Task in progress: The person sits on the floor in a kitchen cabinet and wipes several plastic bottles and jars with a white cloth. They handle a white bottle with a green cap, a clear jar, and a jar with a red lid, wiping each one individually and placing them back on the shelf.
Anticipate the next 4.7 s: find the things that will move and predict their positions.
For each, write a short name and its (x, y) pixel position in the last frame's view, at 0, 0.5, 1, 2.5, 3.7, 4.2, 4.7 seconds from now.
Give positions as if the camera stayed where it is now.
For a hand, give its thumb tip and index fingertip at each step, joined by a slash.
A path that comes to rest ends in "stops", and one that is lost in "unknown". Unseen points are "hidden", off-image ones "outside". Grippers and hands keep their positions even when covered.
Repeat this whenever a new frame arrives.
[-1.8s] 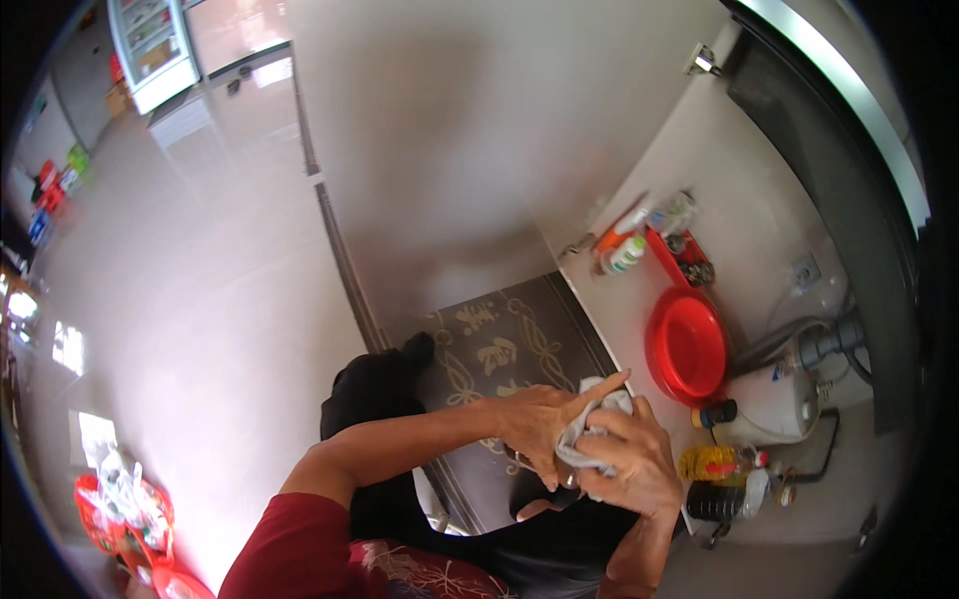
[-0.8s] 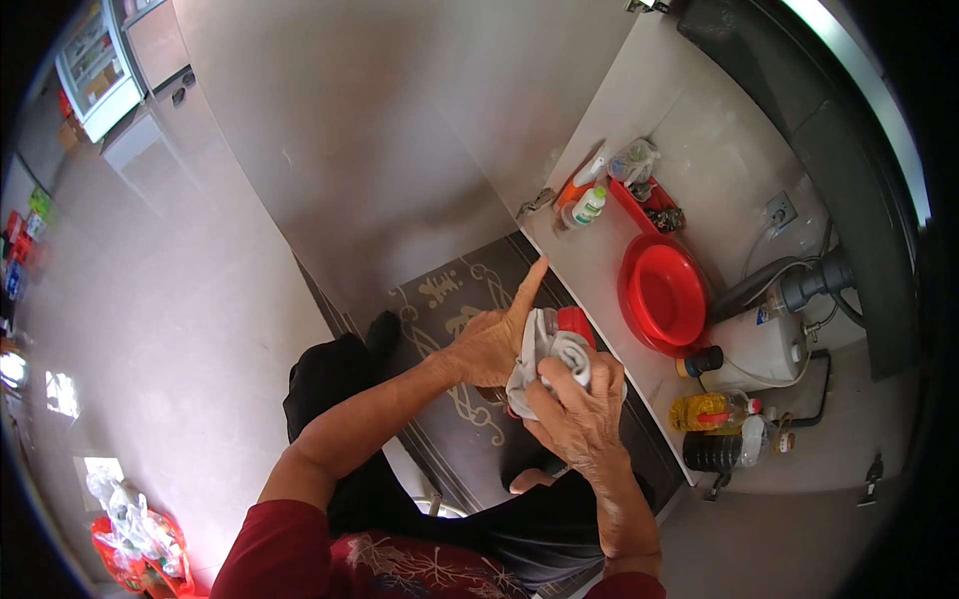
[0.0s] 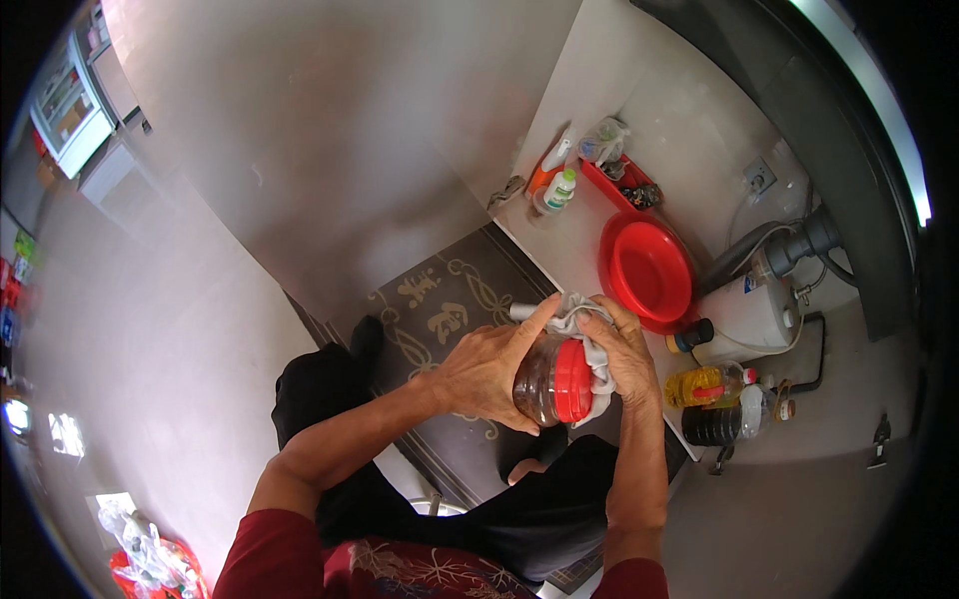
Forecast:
clear jar with red lid: (548, 380) (553, 341) (560, 329) (556, 377) (585, 242) (595, 222) (593, 215)
white cloth: (584, 341) (594, 340) (560, 374) (502, 466) (556, 426) (574, 413) (579, 419)
left hand: (531, 421)/(552, 294) (543, 392)/(535, 263) (516, 378)/(499, 266) (444, 464)/(472, 387) (567, 286)/(542, 245) (579, 261)/(555, 221) (584, 238)/(548, 217)
right hand: (579, 318)/(576, 311) (606, 285)/(578, 273) (565, 320)/(538, 298) (519, 387)/(481, 388) (571, 421)/(545, 421) (578, 409)/(553, 411) (589, 413)/(563, 416)

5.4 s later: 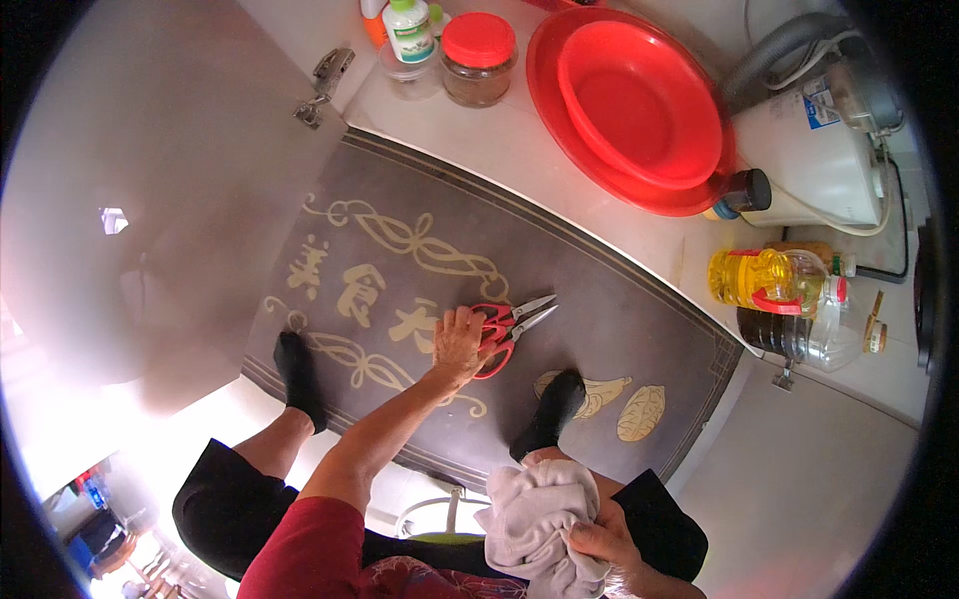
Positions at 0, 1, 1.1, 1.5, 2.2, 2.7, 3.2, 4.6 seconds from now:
white cloth: (539, 524) (538, 516) (539, 511) (538, 500) (551, 470) (546, 521) (541, 537) (549, 493)
bunch of red-handled scissors: (502, 331) (501, 330) (501, 329) (492, 334) (492, 334) (499, 329) (505, 321) (472, 121)
left hand: (493, 346)/(483, 318) (492, 335)/(485, 321) (492, 338)/(486, 319) (490, 255)/(480, 223) (508, 116)/(499, 81) (485, 354)/(479, 331) (489, 331)/(484, 314) (457, 121)/(457, 104)
right hand: (574, 526)/(537, 474) (564, 527)/(537, 507) (561, 521)/(536, 504) (573, 500)/(543, 476) (581, 482)/(547, 452) (577, 529)/(552, 474) (572, 544)/(542, 488) (574, 507)/(546, 474)

